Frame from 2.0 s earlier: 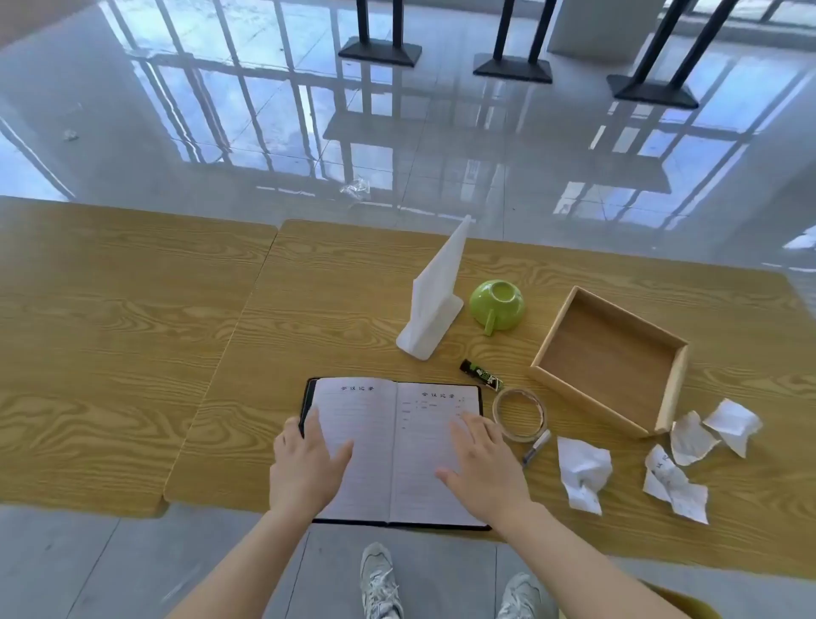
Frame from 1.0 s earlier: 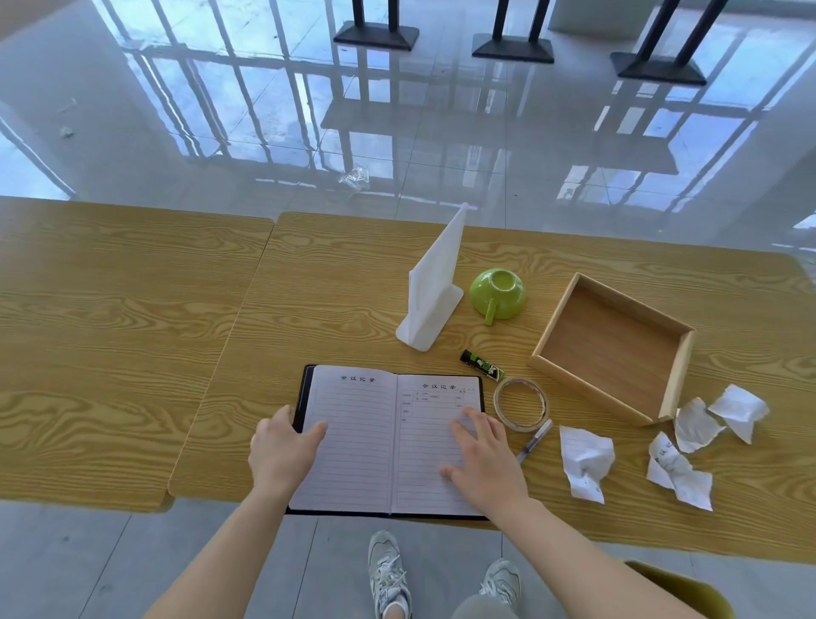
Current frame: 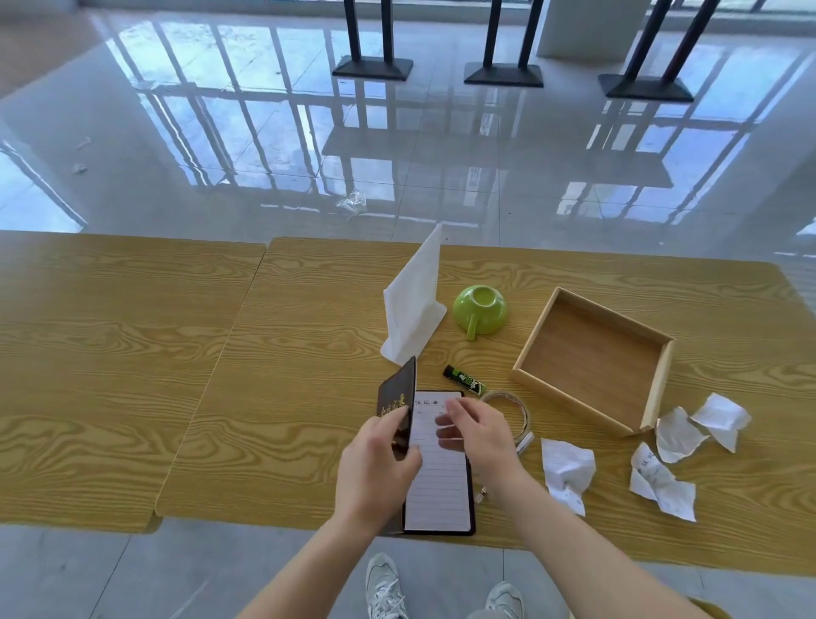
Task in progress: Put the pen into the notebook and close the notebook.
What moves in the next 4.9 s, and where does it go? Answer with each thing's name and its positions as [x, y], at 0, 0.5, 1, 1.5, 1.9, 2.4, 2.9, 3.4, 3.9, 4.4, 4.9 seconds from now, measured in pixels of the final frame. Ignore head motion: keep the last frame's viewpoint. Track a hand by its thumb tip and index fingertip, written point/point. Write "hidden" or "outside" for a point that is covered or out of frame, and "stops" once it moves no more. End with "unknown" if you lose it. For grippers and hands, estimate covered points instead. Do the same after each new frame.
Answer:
black notebook: [425, 457] [422, 449] [426, 456] [426, 456] [429, 451] [429, 451] [429, 451] [425, 447] [427, 449] [433, 450] [395, 449]
pen: [520, 449] [520, 449] [520, 449] [520, 449] [509, 470] [517, 470] [524, 479] [546, 477] [548, 479] [523, 464] [416, 447]
left hand: [417, 440]/[409, 401] [466, 484]/[453, 426] [460, 539]/[463, 473] [450, 533]/[452, 476] [423, 544]/[422, 484] [414, 555]/[411, 490] [474, 475]/[435, 449] [469, 458]/[436, 412] [457, 449]/[441, 416] [402, 436]/[427, 411] [337, 434]/[347, 389]
right hand: [447, 399]/[440, 406] [441, 405]/[444, 405] [457, 414]/[462, 412] [463, 420]/[469, 395] [504, 454]/[507, 455] [505, 458]/[521, 460] [511, 472]/[520, 466] [518, 479]/[524, 470] [514, 478]/[518, 467] [494, 460]/[496, 451] [412, 439]/[414, 430]

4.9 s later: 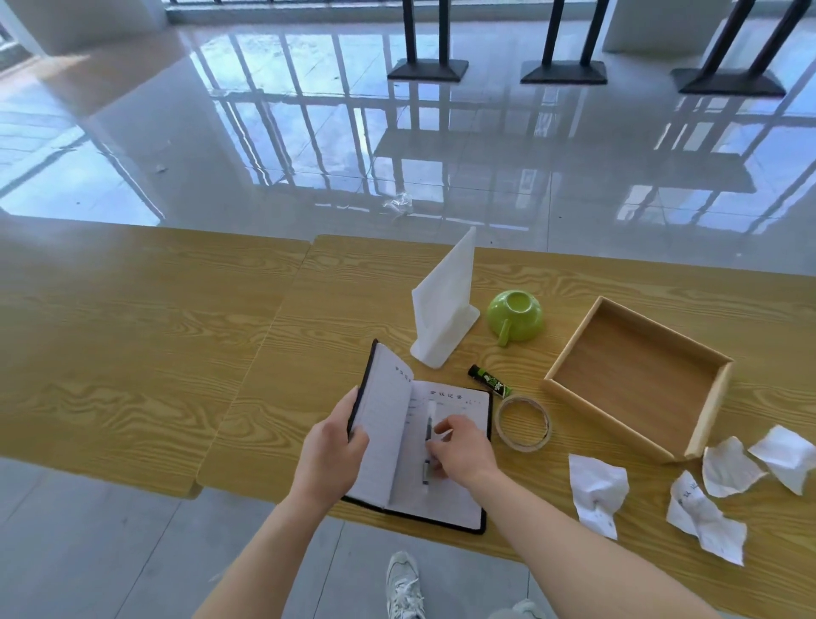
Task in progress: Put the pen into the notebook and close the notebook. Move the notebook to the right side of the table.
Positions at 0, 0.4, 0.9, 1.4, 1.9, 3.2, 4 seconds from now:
black notebook: [411, 447] [416, 446] [447, 445] [446, 447] [447, 448] [438, 450] [482, 434]
left hand: [357, 427]/[370, 384] [380, 431]/[388, 383] [440, 441]/[443, 396] [486, 464]/[472, 424] [458, 482]/[458, 451] [431, 477]/[413, 433] [469, 456]/[460, 404]
right hand: [432, 439]/[435, 431] [434, 452]/[416, 435] [503, 460]/[496, 451] [502, 449]/[488, 460] [482, 443]/[486, 453] [472, 454]/[472, 443] [523, 451]/[529, 442]

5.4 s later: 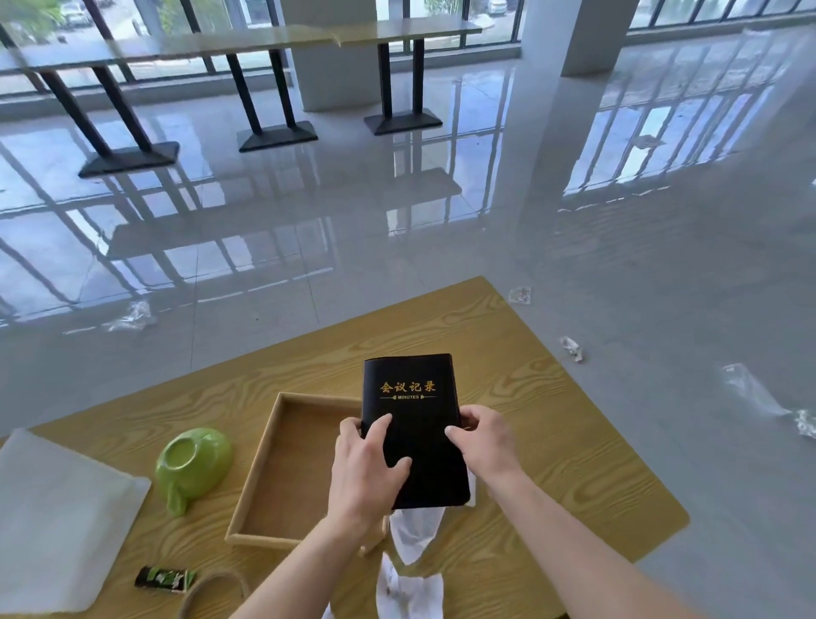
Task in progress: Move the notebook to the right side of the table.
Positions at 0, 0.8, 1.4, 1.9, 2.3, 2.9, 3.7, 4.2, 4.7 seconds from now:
black notebook: [414, 429] [481, 397] [478, 393] [484, 387] [488, 373] [490, 362] [491, 359] [499, 353] [508, 343]
left hand: [407, 455]/[385, 409] [487, 404]/[468, 371] [500, 431]/[495, 384] [505, 421]/[502, 376] [517, 401]/[508, 359] [520, 384]/[512, 351] [522, 382]/[512, 347] [492, 375]/[483, 343] [410, 404]/[391, 369]
right hand: [449, 429]/[446, 421] [516, 378]/[518, 366] [514, 407]/[503, 377] [516, 406]/[510, 373] [526, 381]/[514, 356] [532, 363]/[517, 345] [533, 362]/[518, 343] [522, 362]/[509, 339] [442, 391]/[430, 362]

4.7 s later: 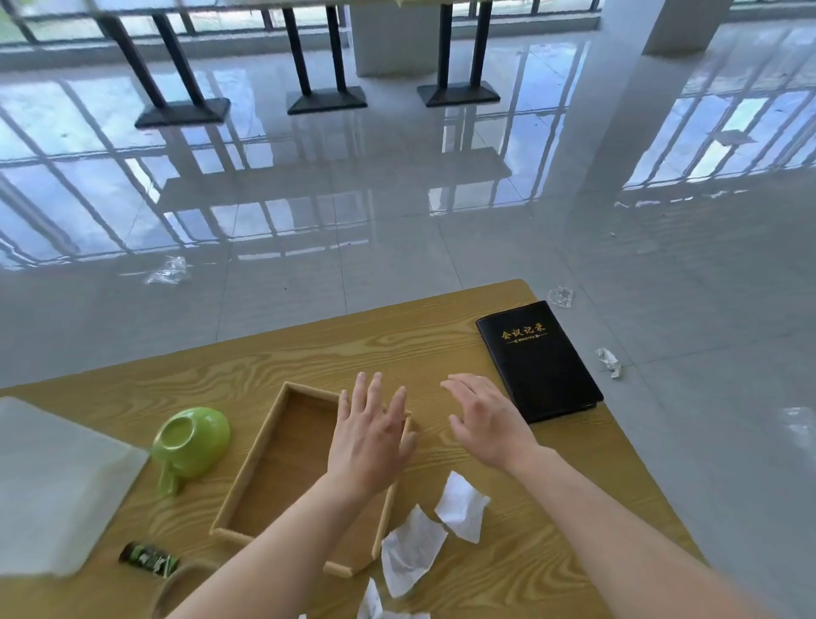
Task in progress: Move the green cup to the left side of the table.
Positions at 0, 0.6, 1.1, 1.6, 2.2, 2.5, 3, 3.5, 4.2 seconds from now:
green cup: [191, 443] [191, 443] [191, 443] [191, 447] [185, 454] [168, 459] [153, 515] outside outside
left hand: [415, 425]/[400, 380] [219, 526]/[195, 474] [132, 559]/[110, 515] [166, 481]/[150, 470] [141, 486]/[147, 479] [118, 510]/[128, 506] [61, 572]/[89, 566] outside outside
right hand: [454, 413]/[444, 378] [316, 482]/[305, 448] [192, 502]/[187, 467] [194, 467]/[164, 409] [182, 480]/[155, 416] [113, 462]/[141, 413] [142, 473]/[121, 485] [40, 603]/[47, 616] outside

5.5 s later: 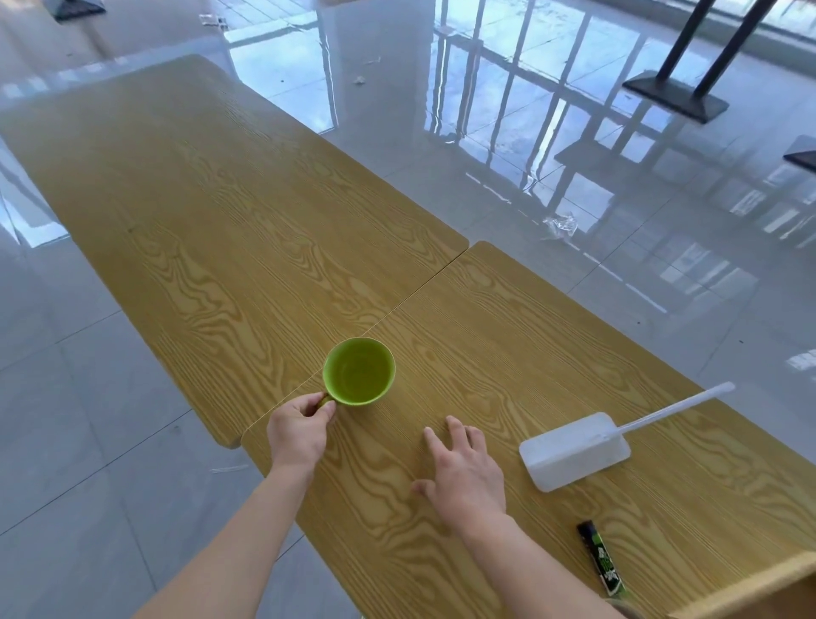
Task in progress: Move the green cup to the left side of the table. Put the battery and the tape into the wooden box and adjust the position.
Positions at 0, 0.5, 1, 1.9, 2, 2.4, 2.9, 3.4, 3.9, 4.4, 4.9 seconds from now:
white plastic sign stand: [599, 438] [599, 438] [599, 438] [599, 438] [599, 438] [599, 438] [599, 438] [611, 431] [616, 452] [639, 464] [649, 479]
black and green battery: [600, 558] [600, 558] [600, 558] [600, 558] [600, 558] [600, 558] [600, 558] [612, 531] [648, 541] [696, 581] [696, 581]
roll of clear tape: [625, 610] [625, 610] [625, 610] [625, 610] [625, 610] [625, 610] outside [651, 604] [698, 580] outside outside
shallow wooden box: [765, 597] [765, 597] [765, 597] [765, 597] [765, 597] [765, 597] [765, 597] [765, 597] [765, 597] outside outside
left hand: [334, 404]/[331, 394] [331, 399]/[323, 387] [330, 397]/[319, 384] [334, 409]/[311, 390] [335, 428]/[312, 404] [378, 477]/[370, 446] [531, 504]/[498, 438] [574, 454]/[585, 451] [592, 497]/[606, 527] [662, 488]/[654, 444] [656, 493]/[687, 468]
right hand: [411, 476]/[428, 420] [413, 476]/[428, 419] [412, 477]/[428, 420] [412, 477]/[429, 419] [412, 477]/[429, 419] [437, 498]/[447, 450] outside/[603, 617] [622, 598]/[610, 587] [666, 597]/[653, 553] outside outside

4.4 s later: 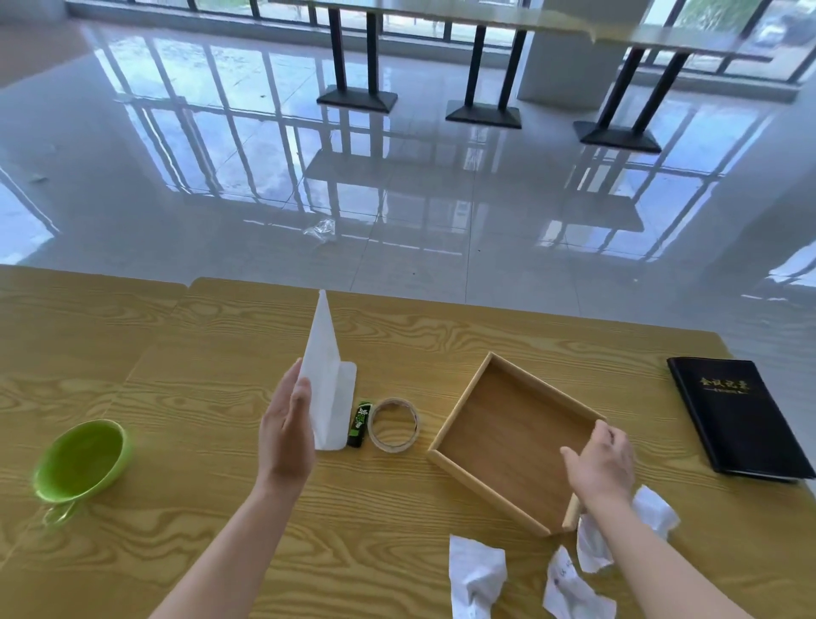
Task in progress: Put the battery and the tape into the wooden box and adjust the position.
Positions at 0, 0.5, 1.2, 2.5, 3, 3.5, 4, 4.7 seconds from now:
white plastic sign stand: [324, 376] [326, 382] [305, 378] [201, 317] [182, 296] [172, 292] [176, 297] [177, 288]
black and green battery: [360, 424] [360, 424] [320, 408] [214, 338] [185, 314] [170, 311] [175, 317] [158, 311]
roll of clear tape: [393, 425] [393, 425] [359, 399] [271, 341] [257, 325] stops
shallow wooden box: [523, 442] [516, 448] [449, 439] [360, 390] [341, 378] [333, 373] [320, 370] [320, 370]
left hand: [305, 383]/[309, 358] [302, 389]/[314, 361] [280, 385]/[290, 357] [167, 315]/[184, 292] [146, 290]/[161, 271] [139, 283]/[153, 266] [140, 311]/[148, 295] [132, 304]/[132, 278]
right hand: [567, 451]/[598, 433] [584, 470]/[590, 469] [515, 441]/[522, 427] [408, 376]/[418, 361] [383, 365]/[399, 348] [366, 361]/[391, 347] [247, 303]/[253, 290] [163, 222]/[164, 230]

